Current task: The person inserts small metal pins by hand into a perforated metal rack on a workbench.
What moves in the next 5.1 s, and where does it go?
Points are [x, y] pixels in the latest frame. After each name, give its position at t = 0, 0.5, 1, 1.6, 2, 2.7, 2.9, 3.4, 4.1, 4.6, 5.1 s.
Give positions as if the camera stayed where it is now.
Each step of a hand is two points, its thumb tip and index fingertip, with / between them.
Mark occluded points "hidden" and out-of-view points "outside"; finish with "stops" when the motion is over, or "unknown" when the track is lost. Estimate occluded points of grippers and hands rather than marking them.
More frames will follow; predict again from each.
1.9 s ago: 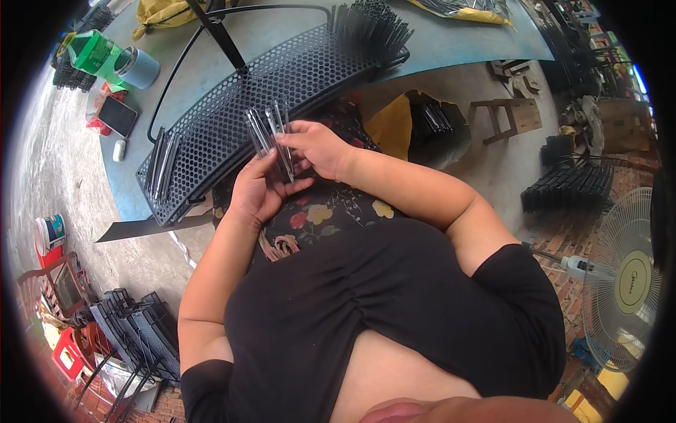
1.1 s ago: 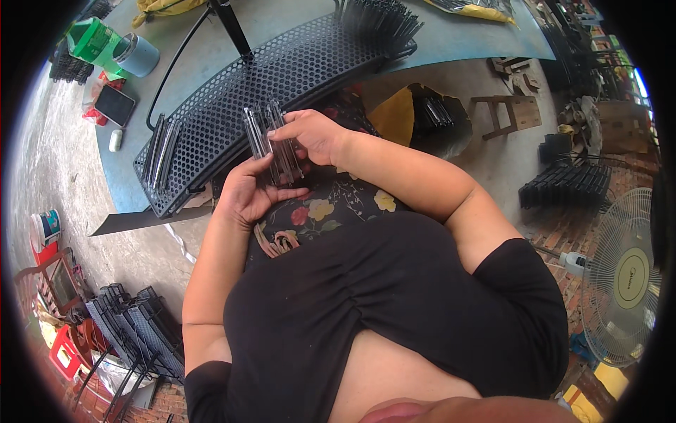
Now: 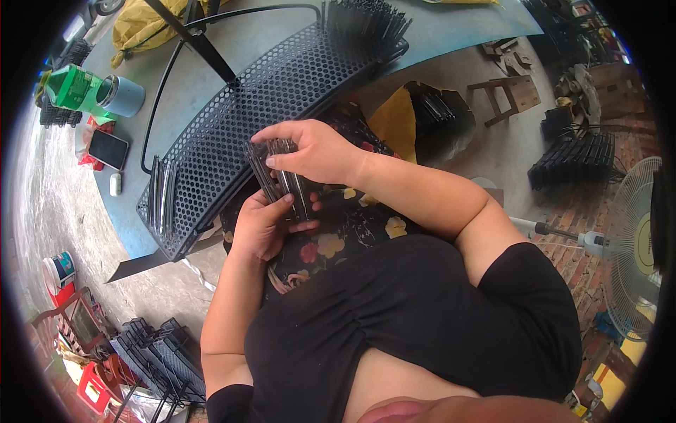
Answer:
bunch of thin metal pins: [278, 178] [287, 179] [252, 172] [248, 170] [250, 169] [250, 165] [251, 164] [248, 165] [294, 149] [342, 23] [336, 28]
left hand: [293, 195]/[302, 184] [293, 197]/[302, 189] [263, 185]/[271, 170] [259, 182]/[269, 166] [259, 182]/[267, 169] [267, 185]/[273, 171] [264, 184]/[272, 172] [259, 182]/[268, 173] [302, 173]/[313, 168] [301, 186]/[299, 175] [299, 187]/[295, 175]
right hand: [274, 158]/[257, 137] [283, 156]/[270, 144] [416, 21]/[417, 13] [410, 24]/[412, 18] [411, 27]/[408, 22] [385, 22]/[376, 10] [381, 10]/outside [379, 7]/outside [288, 136]/[267, 115] [355, 11]/[358, 4] [339, 14]/[341, 7]

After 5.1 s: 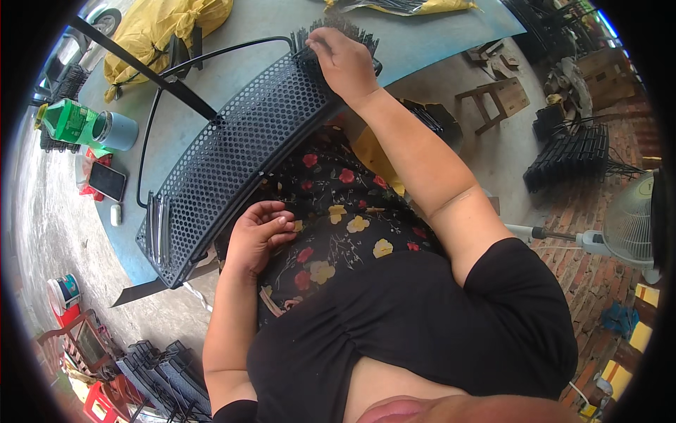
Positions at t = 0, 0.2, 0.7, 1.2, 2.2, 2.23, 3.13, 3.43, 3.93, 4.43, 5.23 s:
bunch of thin metal pins: hidden hidden hidden hidden hidden hidden hidden hidden hidden [430, 122] [250, 265]
left hand: [284, 217]/[281, 205] [284, 217]/[280, 204] [271, 215]/[270, 209] [305, 227]/[305, 188] [316, 219]/[333, 182] [316, 219]/[333, 183] [312, 212]/[328, 179] [314, 211]/[332, 177] [317, 212]/[335, 178] [334, 223]/[332, 187] [268, 267]/[266, 253]
right hand: [309, 43]/[311, 35] [296, 38]/[294, 28] [306, 50]/[304, 35] [384, 160]/[385, 155] [383, 164]/[396, 160] [382, 164]/[396, 160] [394, 140]/[398, 137] [391, 140]/[393, 139] [391, 144]/[392, 145] [414, 127]/[416, 131] [241, 244]/[233, 234]

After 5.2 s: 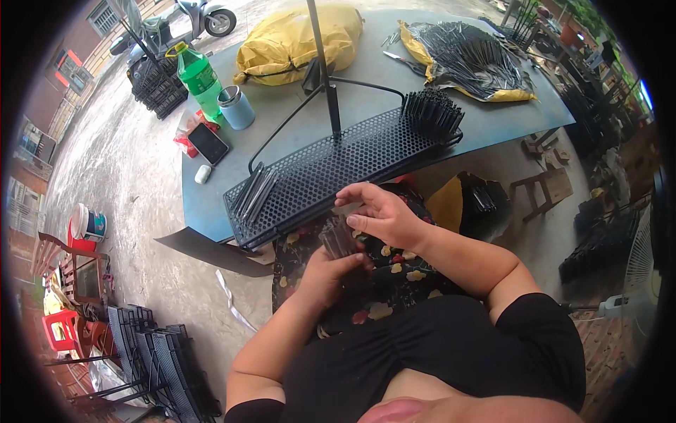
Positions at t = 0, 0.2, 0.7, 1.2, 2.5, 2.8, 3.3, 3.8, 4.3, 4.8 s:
bunch of thin metal pins: [339, 240] [358, 256] [332, 206] [340, 210] [331, 199] [339, 202] [346, 200] [339, 200] [346, 197] [336, 200]
left hand: [352, 248]/[352, 240] [378, 281]/[384, 267] [355, 228]/[357, 223] [359, 233]/[359, 231] [346, 209]/[353, 208] [359, 222]/[358, 220] [364, 223]/[364, 217] stops
right hand: [346, 214]/[339, 208] [344, 249]/[338, 247] [379, 185]/[373, 183] [369, 185]/[365, 184] [363, 191]/[366, 185] [368, 182]/[364, 178] [366, 188]/[360, 176] [366, 183]/[361, 172] [367, 186]/[358, 170] [371, 187]/[364, 179]

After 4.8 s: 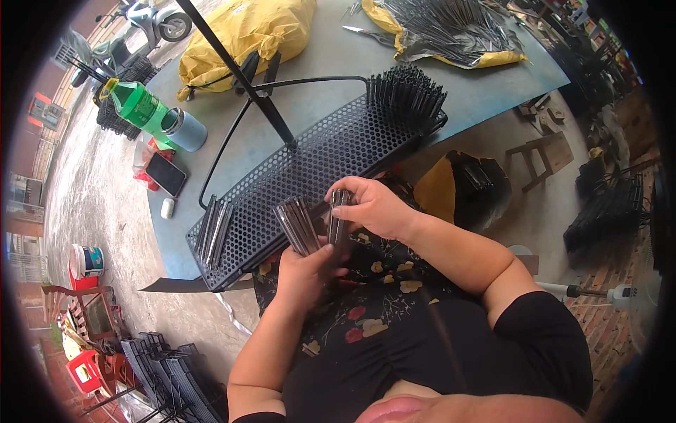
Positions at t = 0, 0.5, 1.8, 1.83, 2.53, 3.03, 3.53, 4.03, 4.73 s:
left hand: [331, 247]/[332, 238] [334, 243]/[329, 236] [308, 244]/[320, 231] [308, 244]/[319, 231] [307, 243]/[317, 230] [310, 245]/[319, 230] [311, 246]/[319, 232] [312, 246]/[319, 234] [317, 240]/[321, 232]
right hand: [334, 210]/[325, 199] [335, 202]/[325, 190] [429, 95]/[434, 90] [430, 94]/[434, 89] [429, 94]/[429, 87] [416, 91]/[414, 85] [406, 86]/[402, 80] [391, 80]/[385, 69] [397, 91]/[386, 74]

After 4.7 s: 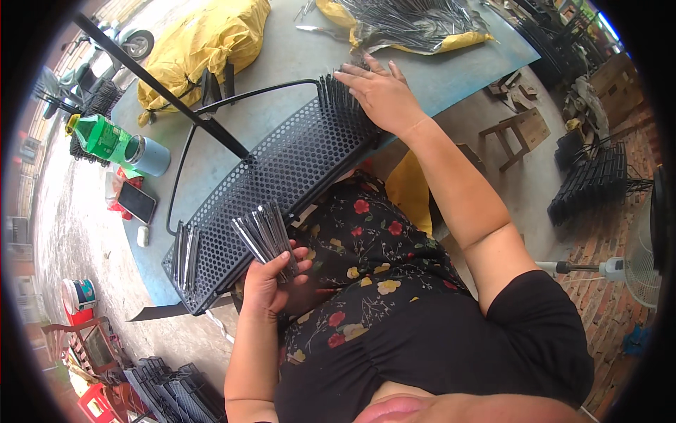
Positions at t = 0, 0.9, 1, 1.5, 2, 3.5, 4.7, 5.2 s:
bunch of thin metal pins: [265, 237] [276, 225] [278, 227] [283, 232] [270, 231] [265, 231] [269, 231] [277, 231]
left hand: [286, 253]/[290, 243] [304, 250]/[307, 239] [305, 249]/[307, 239] [309, 253]/[311, 242] [299, 246]/[301, 235] [286, 243]/[290, 236] [289, 240]/[299, 234] [306, 249]/[308, 244]
right hand: [352, 87]/[339, 71] [297, 214]/[293, 209] [298, 213]/[295, 207] [298, 213]/[294, 207] [300, 212]/[294, 207] [376, 85]/[376, 72] [314, 212]/[304, 203] [309, 206]/[303, 196]

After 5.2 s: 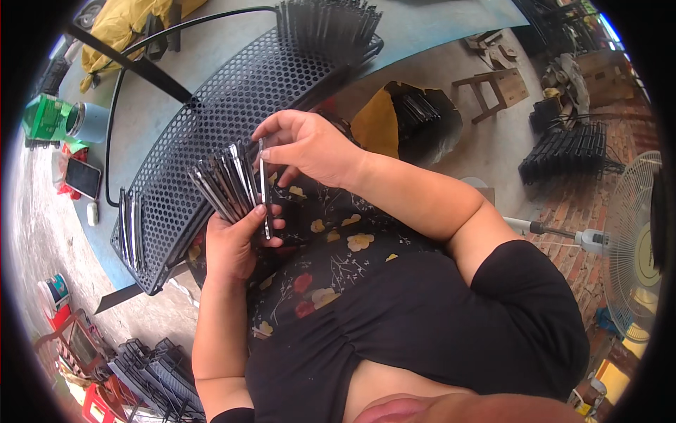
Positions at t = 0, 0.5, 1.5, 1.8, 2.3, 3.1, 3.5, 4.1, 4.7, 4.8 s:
bunch of thin metal pins: [227, 186] [214, 186] [212, 188] [211, 183] [213, 183] [213, 183] [208, 185] [222, 183] stops
left hand: [262, 204]/[263, 198] [235, 198]/[242, 190] [234, 200]/[241, 192] [233, 196]/[241, 186] [240, 197]/[245, 189] [246, 198]/[252, 191] [242, 200]/[250, 186] [254, 202]/[258, 192] stops
right hand: [263, 152]/[256, 142] [410, 10]/[407, 6] outside outside outside [240, 113]/[240, 105] [237, 119]/[232, 112] [251, 139]/[244, 132] [243, 152]/[233, 142] [245, 152]/[234, 144]

